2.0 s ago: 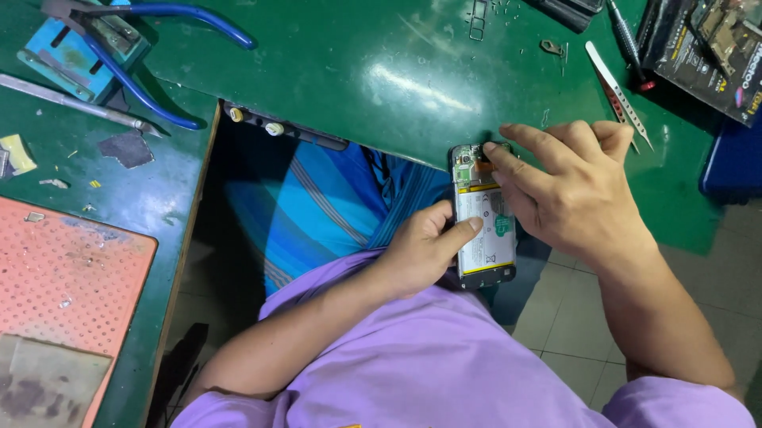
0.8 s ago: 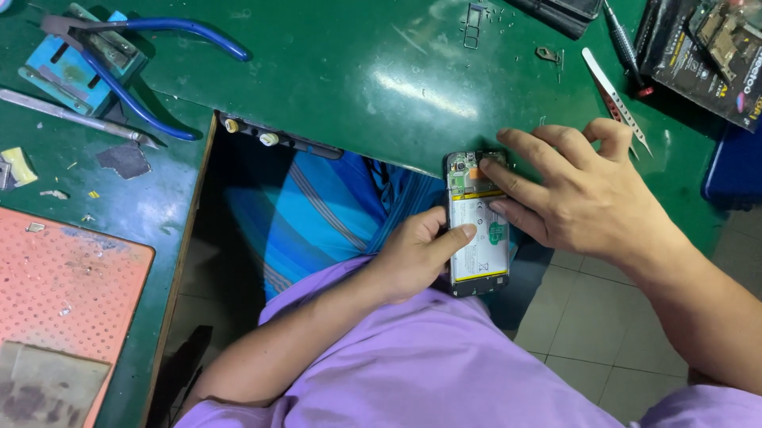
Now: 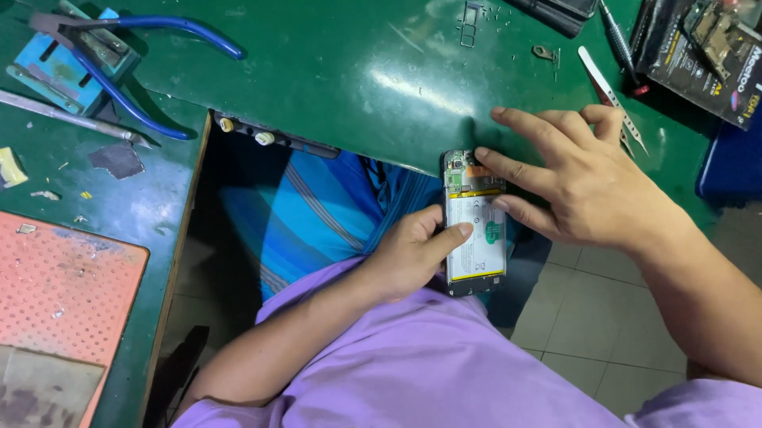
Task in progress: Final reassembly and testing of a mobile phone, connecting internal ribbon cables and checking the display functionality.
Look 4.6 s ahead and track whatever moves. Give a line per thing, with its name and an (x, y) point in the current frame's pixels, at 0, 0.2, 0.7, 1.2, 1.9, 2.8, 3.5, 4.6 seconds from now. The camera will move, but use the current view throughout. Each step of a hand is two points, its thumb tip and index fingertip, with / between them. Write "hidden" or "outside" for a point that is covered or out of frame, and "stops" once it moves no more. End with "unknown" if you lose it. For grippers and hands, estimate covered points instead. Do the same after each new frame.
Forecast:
opened smartphone with exposed battery: (475, 222) (475, 222) (473, 221) (473, 222) (469, 237) (520, 131) (538, 125) (617, 141)
left hand: (468, 228)/(475, 223) (468, 228)/(474, 222) (467, 227)/(475, 219) (465, 226)/(474, 214) (461, 236)/(466, 215) (540, 123)/(518, 98) (548, 114)/(525, 103) (607, 116)/(604, 103)
right hand: (496, 201)/(479, 155) (490, 205)/(480, 155) (494, 216)/(482, 165) (512, 208)/(491, 162) (562, 146)/(554, 99) outside (625, 72)/(623, 62) (632, 122)/(630, 107)

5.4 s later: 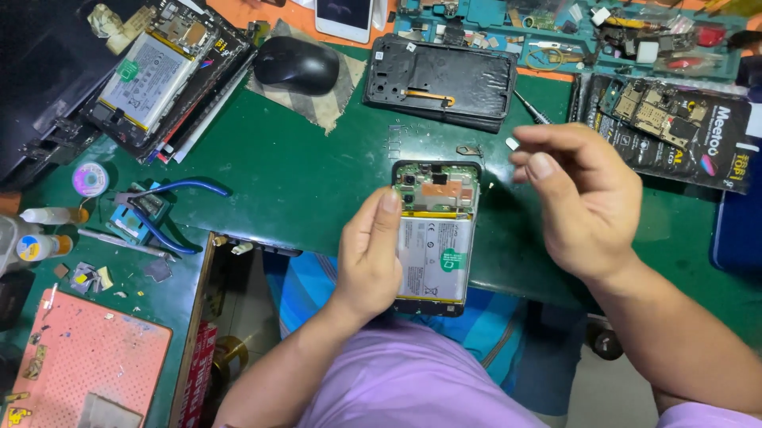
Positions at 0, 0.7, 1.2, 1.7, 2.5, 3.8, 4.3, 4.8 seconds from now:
opened smartphone with exposed battery: (433, 237) (404, 240) (469, 107) (480, 113) (505, 132) (501, 131) stops
silver and red tweezers: (513, 144) (541, 171) (546, 169) (677, 98) (684, 137) (687, 139) (696, 142) (693, 145)
left hand: (391, 198)/(396, 234) (406, 201)/(397, 196) (493, 48)/(512, 4) (502, 63)/(514, 22) (531, 98)/(530, 63) (531, 98)/(527, 72) (525, 94)/(523, 68) (529, 96)/(529, 72)
right hand: (539, 158)/(526, 137) (558, 171)/(564, 164) (567, 198)/(581, 194) (723, 112)/(704, 92) (630, 126)/(657, 104) (619, 134)/(633, 116) (630, 132)/(644, 111) (623, 131)/(632, 115)

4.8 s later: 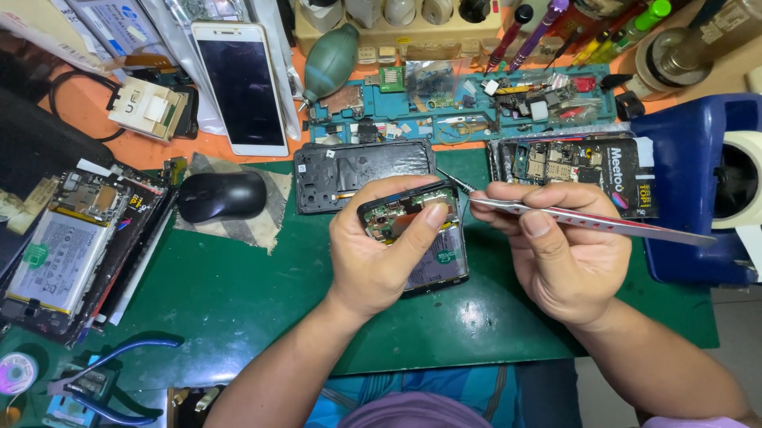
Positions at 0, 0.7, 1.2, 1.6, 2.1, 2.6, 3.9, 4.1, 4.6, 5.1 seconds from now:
opened smartphone with exposed battery: (424, 239) (426, 242) (426, 241) (425, 241) (427, 241) (436, 238) (416, 240) (408, 235) (420, 247) (430, 258)
silver and red tweezers: (593, 221) (588, 216) (590, 213) (591, 214) (641, 231) (577, 246) (516, 214) (507, 221) (511, 226) (519, 224)
left hand: (439, 209)/(433, 184) (448, 216)/(445, 191) (453, 223)/(447, 201) (455, 226)/(443, 207) (460, 229)/(447, 210) (472, 237)/(459, 217) (423, 180)/(418, 176) (412, 174)/(409, 170) (437, 196)/(427, 208) (455, 215)/(444, 206)
right hand: (532, 218)/(535, 201) (527, 222)/(542, 209) (528, 222)/(541, 209) (526, 225)/(540, 211) (564, 226)/(546, 219) (487, 234)/(495, 216) (462, 248)/(449, 211) (451, 252)/(446, 233) (460, 231)/(465, 256) (471, 228)/(474, 254)

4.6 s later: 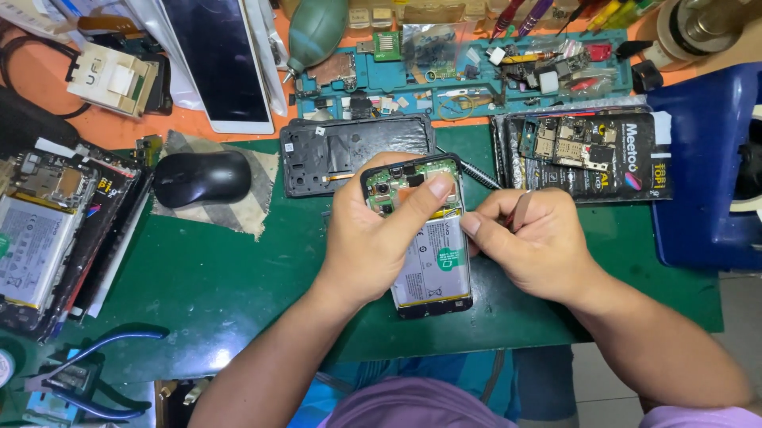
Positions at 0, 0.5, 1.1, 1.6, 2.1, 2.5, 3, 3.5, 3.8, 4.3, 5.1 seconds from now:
opened smartphone with exposed battery: (424, 238) (433, 249) (426, 236) (418, 223) (417, 221) (420, 225) (420, 228) (426, 233) (428, 236) (435, 242) (438, 247)
silver and red tweezers: (520, 212) (530, 210) (606, 190) (580, 230) (591, 237) (593, 204) (596, 206) (559, 201) (548, 206) (545, 203) (541, 201)
left hand: (443, 181)/(431, 194) (462, 202)/(449, 191) (432, 173)/(423, 180) (425, 176)/(416, 152) (425, 178)/(422, 163) (432, 183)/(425, 161) (439, 190)/(432, 182) (452, 198)/(443, 193) (454, 199)/(447, 194) (463, 206)/(455, 199) (471, 220)/(463, 185)
right hand: (465, 217)/(470, 243) (478, 214)/(480, 242) (607, 177)/(530, 171) (521, 222)/(521, 202) (525, 219)/(519, 206) (534, 204)/(530, 190) (534, 207)/(527, 194) (488, 209)/(478, 177) (476, 217)/(475, 204) (478, 216)/(477, 213) (482, 217)/(488, 210)

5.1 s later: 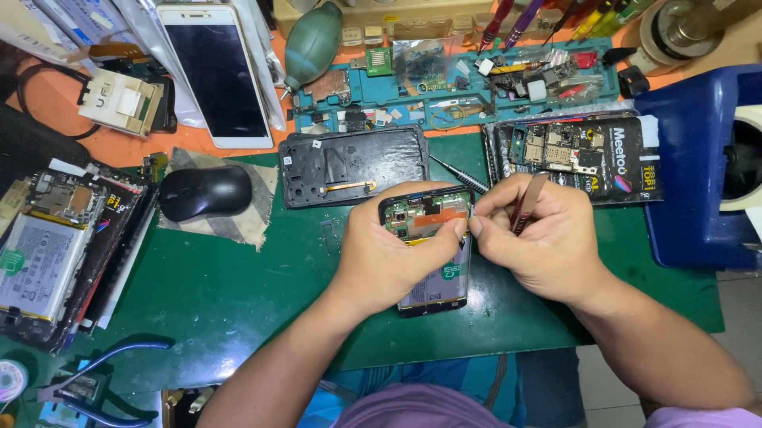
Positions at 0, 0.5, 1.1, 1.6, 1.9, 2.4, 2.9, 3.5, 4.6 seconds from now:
opened smartphone with exposed battery: (430, 252) (430, 260) (329, 258) (328, 360) (336, 334) (359, 306) (364, 318) (390, 335) (395, 331)
silver and red tweezers: (527, 204) (530, 202) (468, 257) (490, 285) (492, 344) stops
left hand: (461, 225)/(453, 191) (462, 225)/(460, 207) (267, 196)/(299, 163) (255, 330)/(269, 330) (268, 327)/(284, 302) (307, 303)/(291, 277) (300, 325)/(275, 288) (359, 384)/(325, 300) unknown
right hand: (472, 222)/(478, 215) (479, 215)/(484, 220) (485, 255)/(487, 245) (480, 264)/(496, 235) (386, 398)/(352, 308) (404, 351)/(377, 285) (468, 312)/(472, 272) (504, 316)/(511, 293) (432, 364)/(433, 304)

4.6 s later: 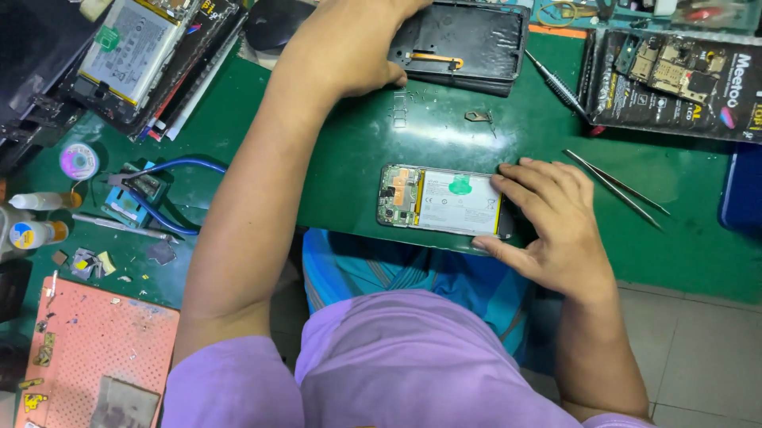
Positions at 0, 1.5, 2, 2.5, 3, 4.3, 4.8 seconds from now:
opened smartphone with exposed battery: (446, 202) (430, 198) (426, 205) (413, 210) (414, 208) (420, 192) (420, 192)
tiny black phone part: hidden hidden hidden hidden hidden (364, 182) (380, 186)
right hand: (475, 240)/(493, 182) (452, 219)/(466, 164) (395, 177)/(399, 153) (374, 169)/(386, 162) (384, 161)/(391, 169) (383, 193)/(381, 174) (383, 178)/(390, 184)

